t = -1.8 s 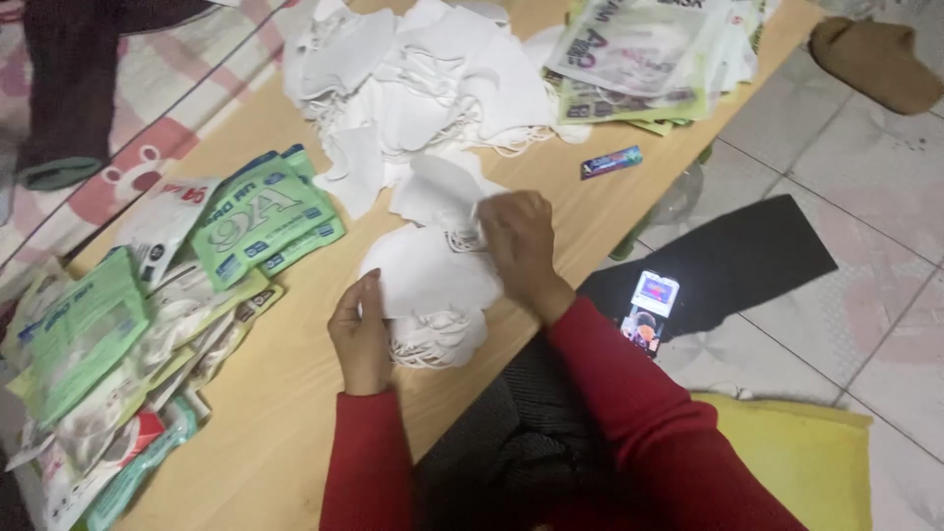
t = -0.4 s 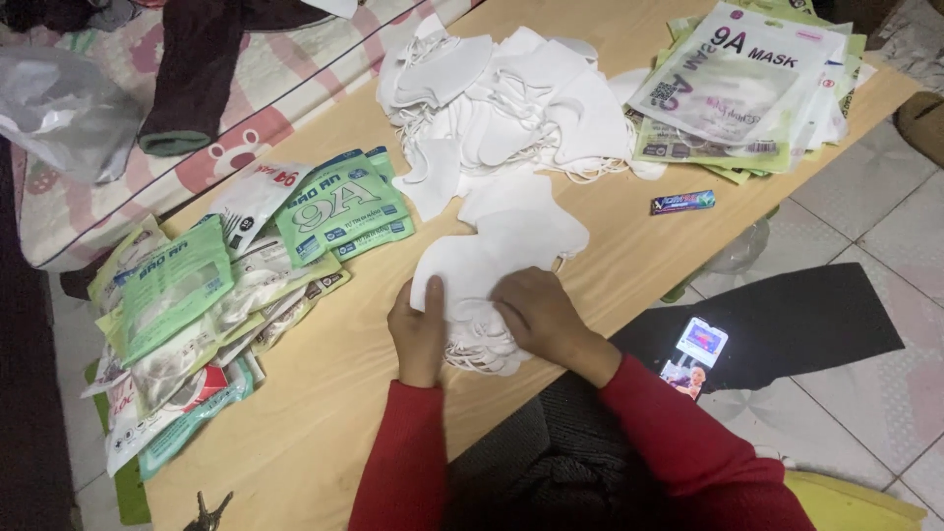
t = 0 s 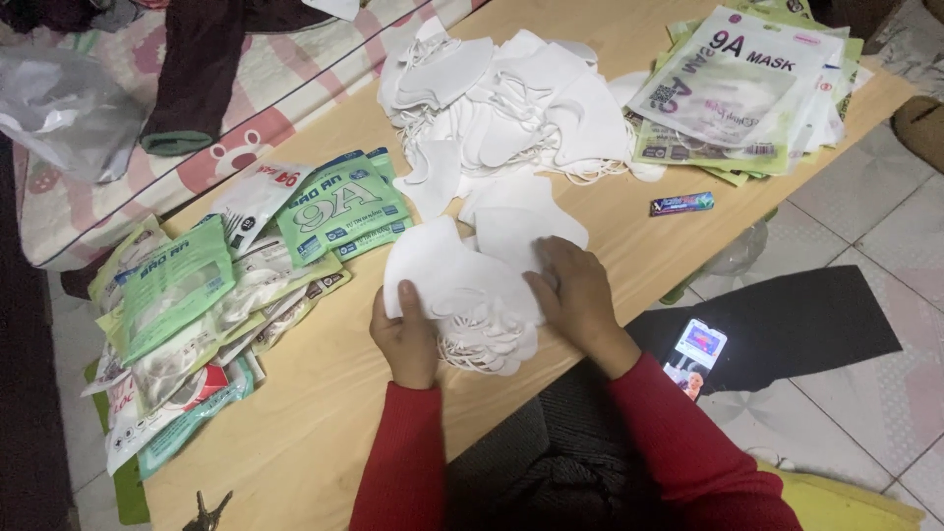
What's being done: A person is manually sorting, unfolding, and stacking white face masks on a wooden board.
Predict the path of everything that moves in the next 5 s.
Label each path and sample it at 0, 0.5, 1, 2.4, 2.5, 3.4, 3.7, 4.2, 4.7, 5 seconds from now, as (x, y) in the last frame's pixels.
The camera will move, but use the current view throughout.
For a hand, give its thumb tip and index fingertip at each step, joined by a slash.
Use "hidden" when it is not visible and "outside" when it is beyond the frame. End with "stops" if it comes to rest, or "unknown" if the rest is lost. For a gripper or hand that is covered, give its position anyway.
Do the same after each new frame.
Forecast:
stack of white face masks: (469, 307) (465, 306) (470, 302) (389, 310) (386, 316) (462, 309) stops
bunch of white face masks: hidden hidden hidden (398, 313) (401, 281) (414, 243) stops
white face mask: (528, 229) (514, 243) (554, 236) hidden hidden hidden hidden hidden hidden hidden
white face mask: hidden hidden hidden hidden hidden (509, 187) (494, 193) (451, 294) stops
left hand: (406, 283)/(409, 274) (401, 281)/(416, 263) (435, 281)/(423, 260) (347, 289)/(342, 266) (351, 291)/(348, 268) (421, 286)/(423, 267) (416, 285)/(420, 267) (419, 281)/(403, 265) (419, 288)/(415, 263) (412, 278)/(413, 265)
right hand: (526, 271)/(538, 242) (521, 271)/(563, 206) (588, 230)/(586, 228) (471, 331)/(454, 286) (496, 292)/(485, 238) (532, 219)/(535, 199) (541, 228)/(536, 227) (488, 297)/(498, 295) (533, 221)/(528, 201) (520, 226)/(518, 218)

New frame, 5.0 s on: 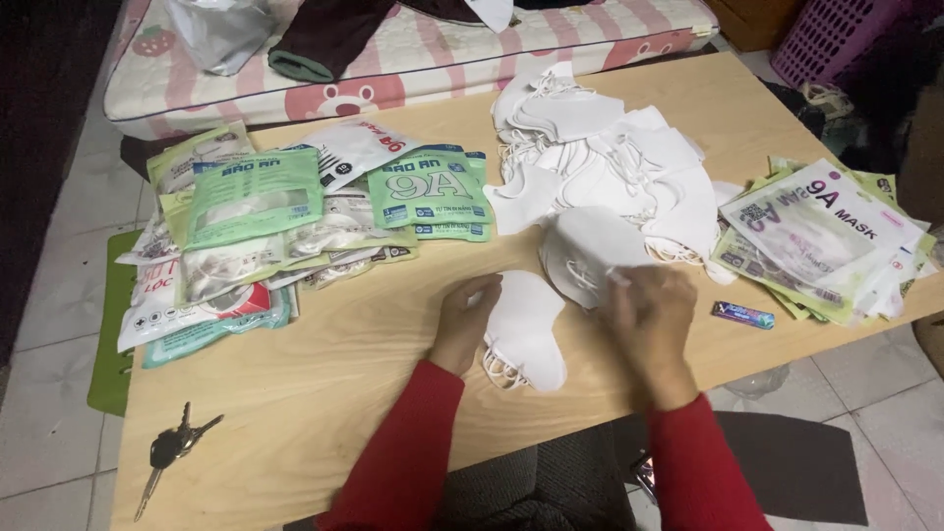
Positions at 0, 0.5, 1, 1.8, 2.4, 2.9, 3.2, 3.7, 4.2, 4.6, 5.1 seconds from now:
white face mask: (602, 248) (522, 319) (526, 325) hidden hidden hidden hidden hidden hidden hidden hidden
white face mask: hidden hidden (605, 247) (539, 315) (529, 322) (536, 327) (536, 327) hidden hidden hidden hidden
white face mask: hidden hidden hidden hidden hidden (604, 245) (604, 247) (546, 307) (537, 326) hidden hidden
white face mask: hidden hidden hidden hidden hidden hidden hidden hidden (597, 247) (548, 300) (538, 326)
left hand: (498, 287)/(497, 274) (494, 293)/(488, 267) (497, 298)/(501, 280) (504, 277)/(508, 275) (502, 305)/(485, 263) (507, 308)/(510, 283) (507, 307)/(510, 283) (522, 271)/(526, 269) (507, 306)/(511, 285) (525, 262)/(529, 258) (508, 304)/(505, 273)
right hand: (616, 280)/(614, 272) (605, 282)/(605, 267) (625, 266)/(639, 262) (566, 333)/(565, 334) (600, 308)/(592, 301) (626, 262)/(627, 253) (628, 272)/(624, 266) (539, 346)/(538, 334) (608, 266)/(610, 260) (544, 346)/(546, 333) (636, 283)/(636, 269)

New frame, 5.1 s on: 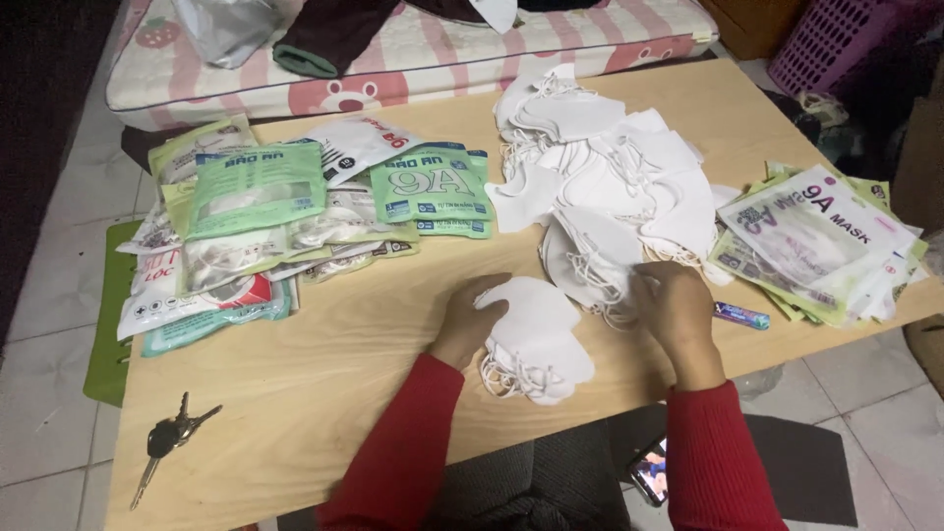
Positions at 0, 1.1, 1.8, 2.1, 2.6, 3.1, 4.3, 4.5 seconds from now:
stack of white face masks: (534, 339) (564, 338) (554, 326) (561, 333) (564, 353) (540, 322) (542, 313) (541, 315)
left hand: (509, 303)/(506, 272) (539, 295)/(548, 287) (544, 360)/(532, 288) (560, 343)/(550, 321) (560, 353)/(559, 314) (539, 335)/(532, 317) (532, 289)/(535, 291) (530, 291)/(531, 290)
right hand: (635, 284)/(636, 270) (603, 368)/(605, 327) (561, 350)/(600, 312) (561, 351)/(586, 324) (569, 341)/(578, 313) (552, 351)/(577, 316) (584, 338)/(603, 297) (593, 334)/(583, 321)

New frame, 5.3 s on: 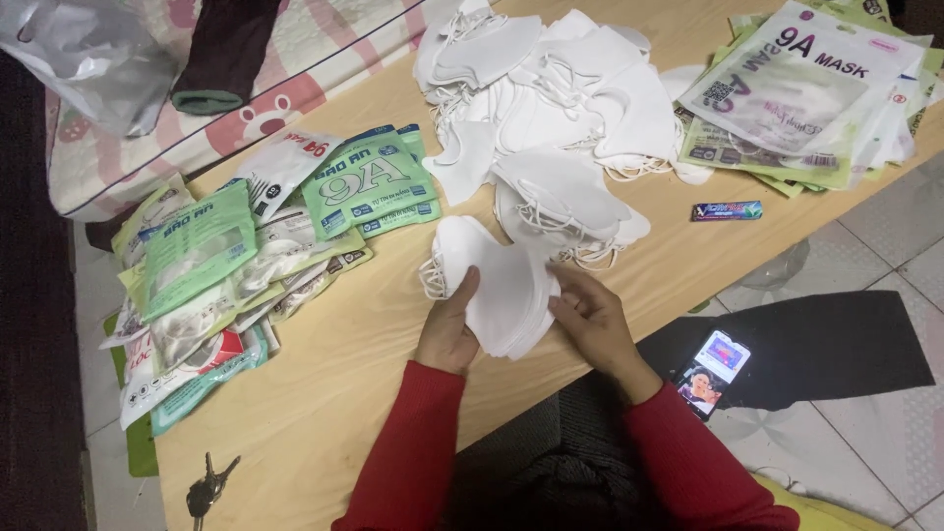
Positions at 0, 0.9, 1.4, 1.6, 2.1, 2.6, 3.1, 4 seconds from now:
stack of white face masks: (494, 288) (494, 288) (497, 288) (496, 288) (495, 288) (497, 289) (496, 289) (456, 267)
left hand: (477, 269)/(487, 265) (478, 268)/(487, 263) (478, 269)/(487, 265) (477, 267)/(489, 265) (469, 267)/(483, 265) (469, 267)/(485, 265) (471, 267)/(486, 267) (450, 266)/(432, 252)
right hand: (552, 297)/(551, 260) (542, 303)/(538, 283) (557, 293)/(548, 272) (546, 298)/(547, 267) (552, 301)/(549, 273) (544, 304)/(544, 275) (549, 298)/(542, 275) (770, 169)/(782, 148)

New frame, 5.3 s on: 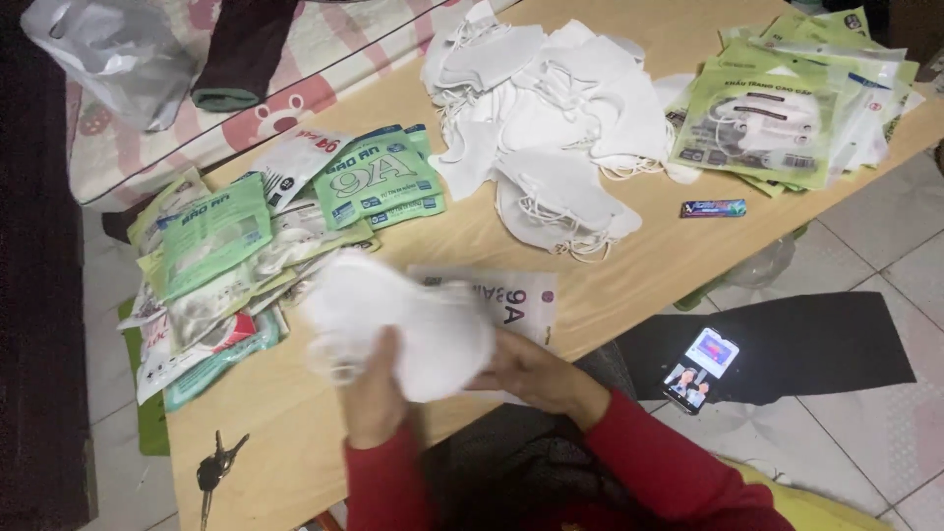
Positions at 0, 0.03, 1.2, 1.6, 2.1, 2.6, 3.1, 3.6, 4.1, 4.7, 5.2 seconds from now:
stack of white face masks: (398, 327) (429, 328) (584, 291) (597, 289) (537, 335) (472, 314) (510, 328) (505, 343) (509, 372) (502, 331) (500, 320)
white 9A MASK plastic pouch: (501, 313) (506, 311) (454, 318) (467, 331) (451, 327) (451, 327) (420, 335) (430, 331) (449, 336) (466, 326) (496, 312)
left hand: (393, 348)/(386, 330) (419, 343)/(412, 333) (500, 332)/(498, 317) (497, 322)/(512, 325) (541, 347)/(509, 316) (502, 343)/(494, 334) (488, 330)/(484, 331) (484, 322)/(484, 321) (500, 333)/(500, 316) (539, 349)/(537, 325) (566, 364)/(559, 364)
right hand: (501, 378)/(454, 324) (510, 376)/(469, 324) (607, 306)/(611, 292) (610, 305)/(614, 284) (566, 344)/(566, 306) (520, 342)/(523, 295) (497, 346)/(484, 340) (539, 357)/(570, 296) (546, 361)/(545, 319) (548, 341)/(560, 303) (554, 338)/(550, 329)

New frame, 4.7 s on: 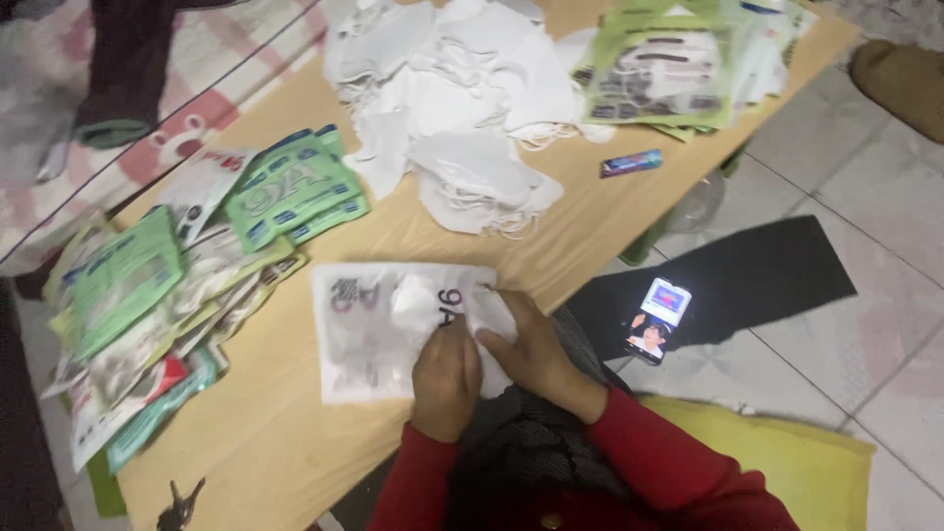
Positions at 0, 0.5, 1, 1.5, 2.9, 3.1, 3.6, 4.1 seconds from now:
stack of white face masks: (450, 324) (448, 313) (459, 320) (189, 229) (172, 188) stops
white 9A MASK plastic pouch: (395, 332) (434, 309) (453, 320) (179, 229) (176, 184) stops
left hand: (470, 343)/(464, 319) (495, 354)/(493, 354) (377, 363)/(357, 327) (263, 279)/(196, 258) (414, 245)/(402, 235) (380, 235)/(389, 235) (397, 250)/(391, 232) (390, 245)/(395, 234)
right hand: (481, 332)/(489, 290) (497, 324)/(492, 316) (497, 311)/(494, 298) (522, 274)/(518, 264) (496, 217)/(484, 199) (484, 250)/(461, 238) (459, 300)/(447, 283) (499, 195)/(489, 185)

